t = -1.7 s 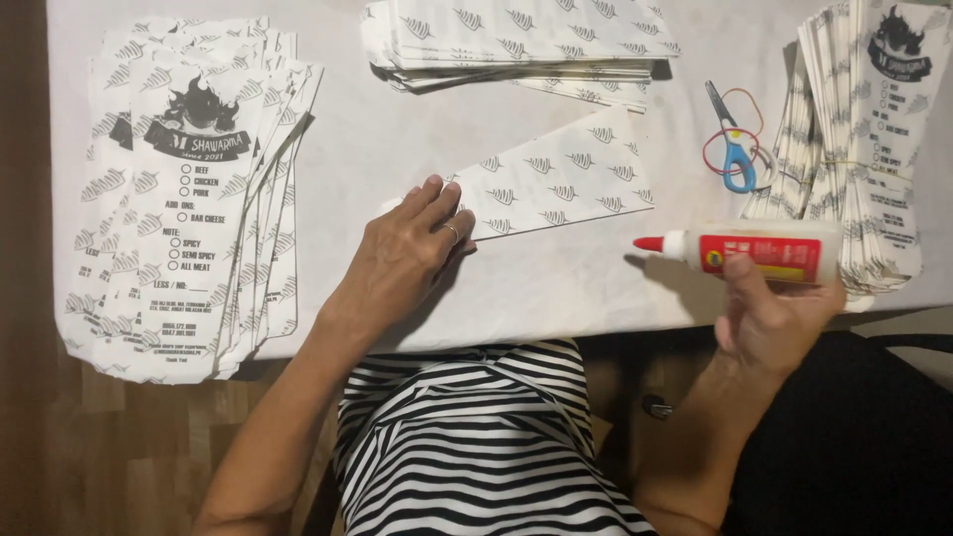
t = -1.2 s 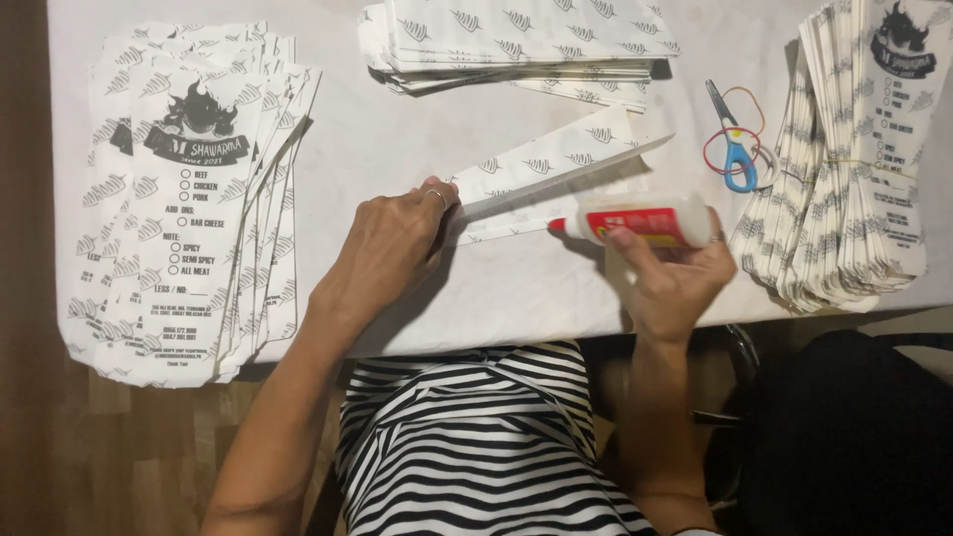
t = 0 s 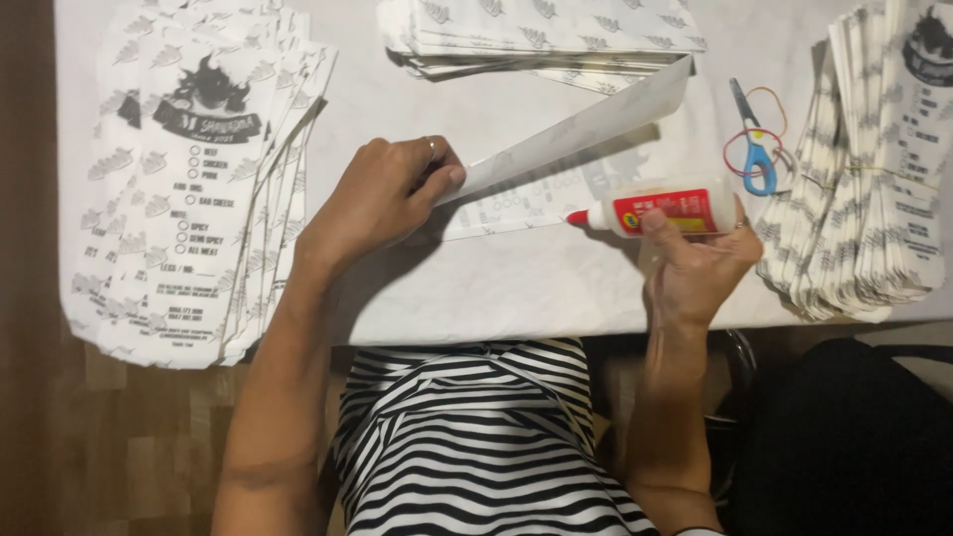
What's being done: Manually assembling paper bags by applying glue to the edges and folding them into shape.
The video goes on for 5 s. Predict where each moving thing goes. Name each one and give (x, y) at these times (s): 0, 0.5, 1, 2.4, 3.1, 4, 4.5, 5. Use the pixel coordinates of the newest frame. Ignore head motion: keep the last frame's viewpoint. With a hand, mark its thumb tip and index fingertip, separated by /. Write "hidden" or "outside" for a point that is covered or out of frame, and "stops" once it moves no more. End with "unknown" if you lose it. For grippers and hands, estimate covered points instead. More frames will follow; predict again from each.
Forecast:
white glue bottle with red label: (663, 211) (497, 221) (731, 246) stops
printed white paper bag: (548, 171) (530, 158) (536, 178) (519, 189) (487, 200) (484, 204) (503, 258) (539, 79)
left hand: (457, 172)/(449, 180) (443, 159)/(442, 176) (464, 202)/(456, 197) (520, 311)/(519, 232) (490, 222)/(497, 189) (416, 245)/(374, 202) (482, 346)/(504, 263) (159, 214)/(80, 179)
right hand: (628, 205)/(680, 190) (465, 235)/(500, 210) (739, 235)/(783, 218) (575, 266)/(562, 212) (582, 182)/(557, 152) (581, 170)/(608, 111) (611, 129)/(632, 106) (593, 114)/(574, 91)

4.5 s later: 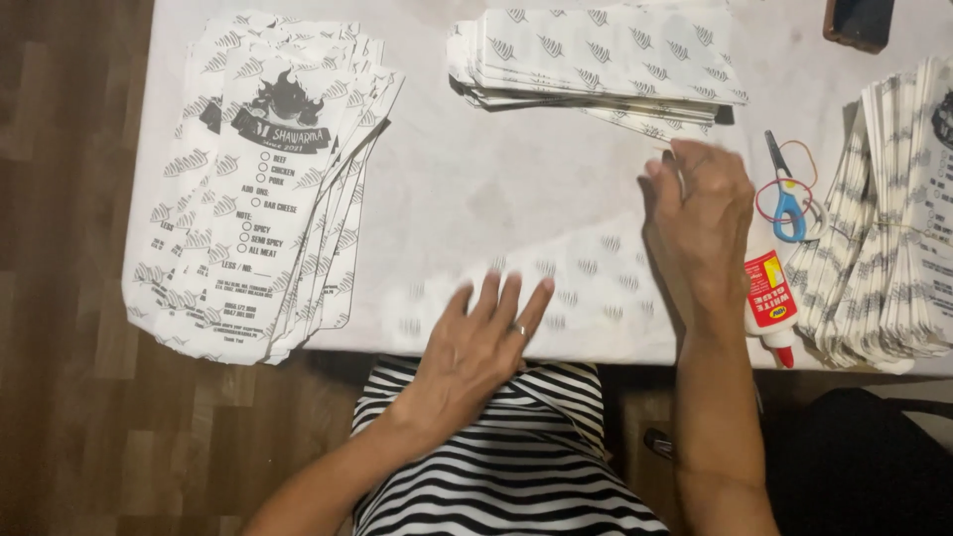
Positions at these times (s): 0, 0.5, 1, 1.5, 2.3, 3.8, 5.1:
white glue bottle with red label: (768, 298) (768, 298) (760, 291) (792, 295) (790, 295) (691, 270) (783, 284)
printed white paper bag: (551, 283) (597, 121) (608, 68) stops
printed white paper bag: (268, 194) (265, 193) (582, 216) (585, 216) (587, 220) (596, 214) (588, 222)
left hand: (513, 365)/(547, 288) (234, 216)/(172, 179) (523, 258)/(535, 213) (506, 249)/(530, 233) (509, 254)/(531, 239) (519, 200)/(510, 211) (527, 254)/(527, 257)
right hand: (652, 169)/(673, 149) (638, 155)/(624, 132) (759, 303)/(813, 264) (778, 296)/(813, 291) (784, 292)/(818, 296) (678, 266)/(723, 265) (778, 276)/(828, 257)

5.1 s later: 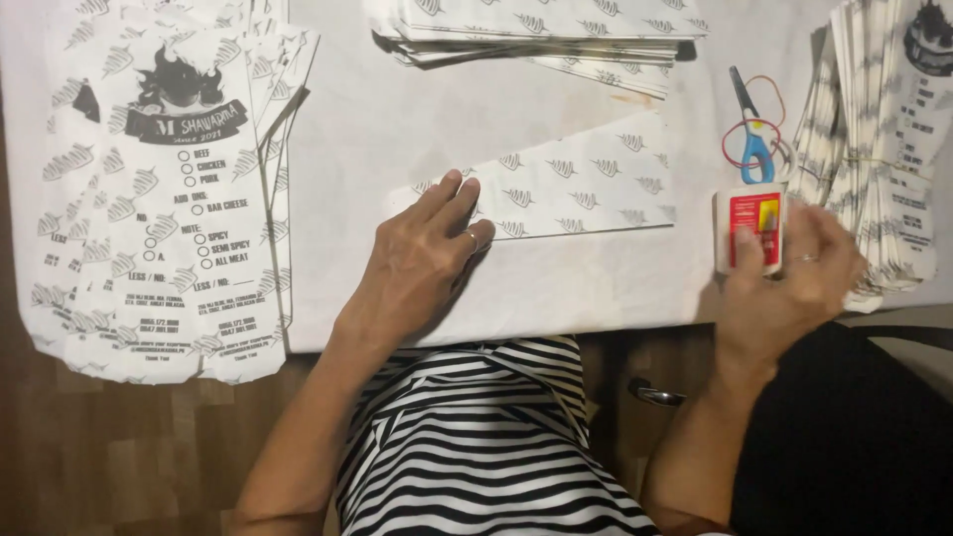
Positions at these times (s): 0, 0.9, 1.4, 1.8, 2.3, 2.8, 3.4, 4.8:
printed white paper bag: (543, 186) (526, 186) (534, 182) (533, 180) (534, 183) (529, 188) (536, 191) outside
printed white paper bag: (194, 199) (194, 199) (194, 199) (194, 199) (194, 199) (194, 199) (194, 199) (319, 211)
left hand: (478, 228)/(479, 231) (444, 237)/(444, 235) (450, 247)/(473, 229) (457, 253)/(476, 231) (465, 256)/(477, 236) (502, 206)/(486, 158) (507, 256)/(492, 209) (243, 272)/(209, 239)
right hand: (745, 225)/(796, 201) (616, 219)/(618, 218) (600, 248)/(602, 225) (602, 243)/(602, 224) (588, 223)/(592, 167) (596, 226)/(619, 125) (531, 226)/(523, 149) (600, 37)/(591, 32)

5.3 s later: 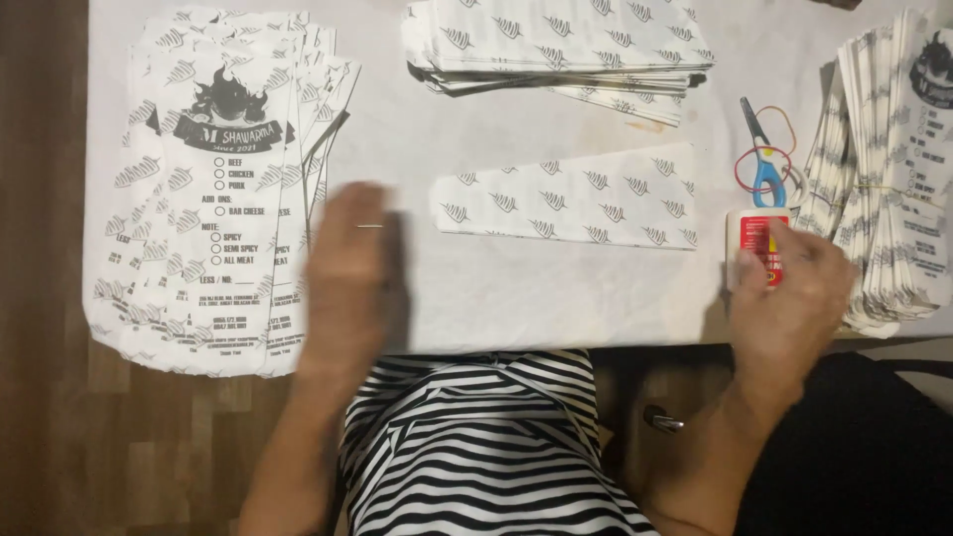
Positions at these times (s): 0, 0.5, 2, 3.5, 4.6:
white glue bottle with red label: (758, 250) (773, 265) (737, 239) (758, 253) (758, 253)
left hand: (387, 219)/(383, 192) (491, 231)/(495, 224) (480, 195)/(476, 201) (485, 232)/(487, 236) (485, 242)/(487, 227)
right hand: (749, 253)/(775, 222) (736, 269)/(796, 269) (724, 236)/(772, 221) (673, 239)/(679, 234) (632, 234)/(632, 234)

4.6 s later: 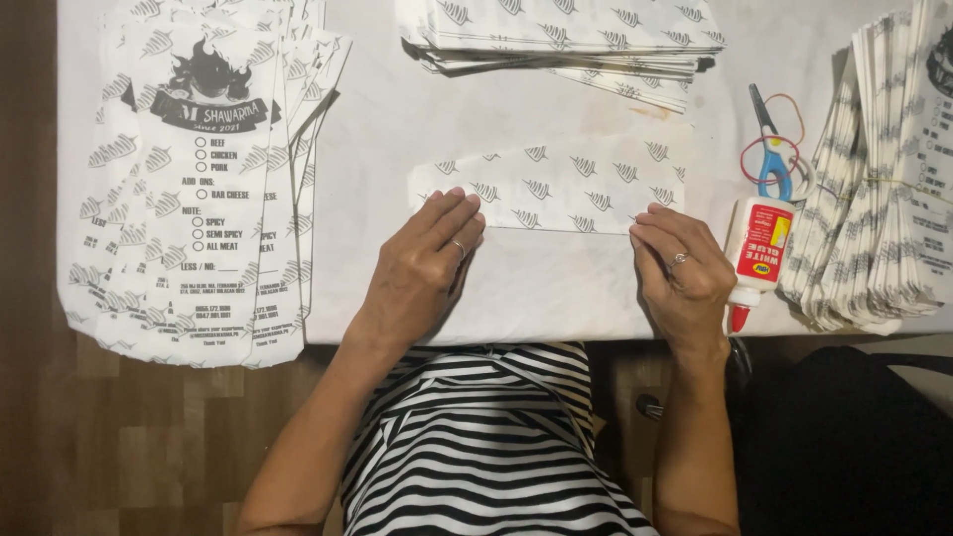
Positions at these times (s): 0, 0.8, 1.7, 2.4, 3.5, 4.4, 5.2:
white glue bottle with red label: (759, 250) (759, 250) (759, 250) (759, 250) (759, 250) (754, 243) (690, 250)
printed white paper bag: (551, 189) (551, 186) (544, 186) (549, 189) (553, 269) (559, 23) (559, 23)
printed white paper bag: (205, 188) (205, 188) (205, 188) (205, 188) (205, 188) (554, 191) (555, 185)
left hand: (481, 233)/(483, 217) (486, 241)/(504, 211) (468, 208)/(438, 162) (516, 225)/(518, 174) (507, 327)/(511, 300) (451, 241)/(450, 217) (472, 212)/(476, 207)
right hand: (633, 227)/(633, 226) (611, 250)/(612, 231) (578, 226)/(650, 127) (566, 245)/(559, 155) (673, 138)/(688, 82) (739, 234)/(769, 206) (641, 253)/(702, 233)

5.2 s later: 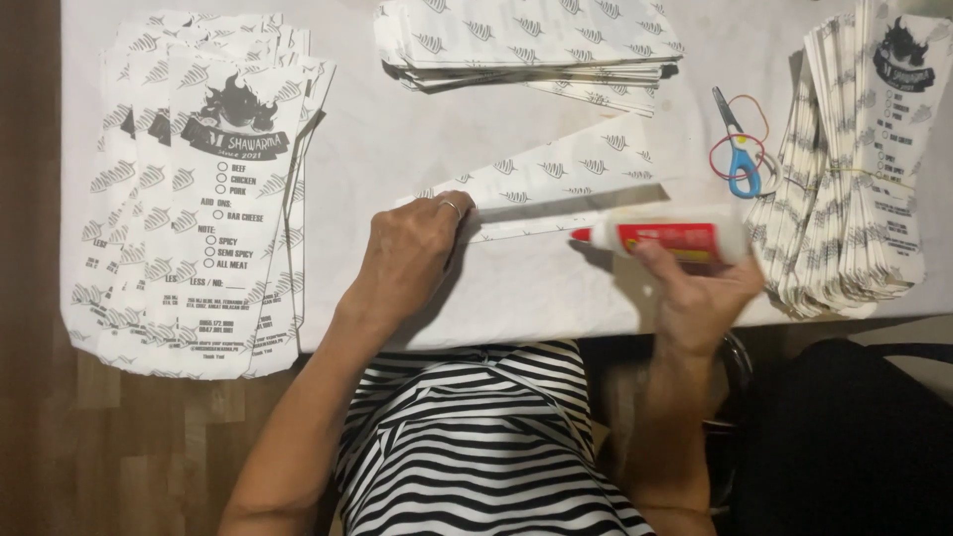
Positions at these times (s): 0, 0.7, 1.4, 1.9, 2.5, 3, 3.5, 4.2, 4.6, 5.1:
white glue bottle with red label: (666, 240) (764, 221) (600, 215) (494, 220) (719, 228) (731, 238) stops
printed white paper bag: (536, 186) (555, 182) (537, 170) (542, 163) (536, 189) (535, 194) (490, 235) (506, 239) (502, 239) (532, 27)
printed white paper bag: (226, 205) (226, 205) (226, 205) (226, 205) (226, 205) (226, 205) (226, 205) (226, 205) (226, 205) (329, 227)
left hand: (459, 216)/(463, 211) (462, 194)/(452, 200) (449, 176)/(446, 183) (445, 171)/(446, 184) (483, 250)/(489, 213) (478, 292)/(473, 221) (470, 246)/(464, 215) (452, 258)/(407, 185) (524, 355)/(510, 253) (264, 239)/(218, 209)
right hand: (622, 247)/(678, 225) (744, 211)/(791, 207) (577, 217)/(626, 195) (464, 231)/(499, 203) (722, 235)/(755, 193) (623, 244)/(662, 179) (501, 233)/(507, 186) (559, 262)/(605, 192) (621, 234)/(641, 178) (559, 85)/(549, 32)

